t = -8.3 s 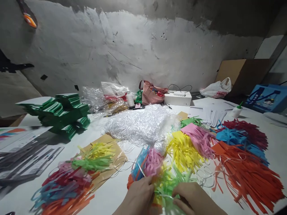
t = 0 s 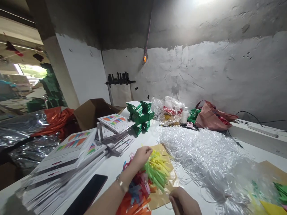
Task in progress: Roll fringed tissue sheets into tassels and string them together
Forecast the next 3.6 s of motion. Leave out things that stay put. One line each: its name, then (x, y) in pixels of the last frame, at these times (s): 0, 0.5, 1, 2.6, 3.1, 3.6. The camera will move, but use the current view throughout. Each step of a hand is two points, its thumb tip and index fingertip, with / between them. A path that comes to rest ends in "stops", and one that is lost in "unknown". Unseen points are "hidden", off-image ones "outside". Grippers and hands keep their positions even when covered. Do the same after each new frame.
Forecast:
yellow tissue tassel: (158, 162) (163, 163) outside (159, 213) (159, 213) outside
light green tissue tassel: (156, 177) (158, 179) outside outside outside outside
left hand: (154, 152)/(153, 153) (167, 151)/(165, 151) outside (186, 213)/outside unknown

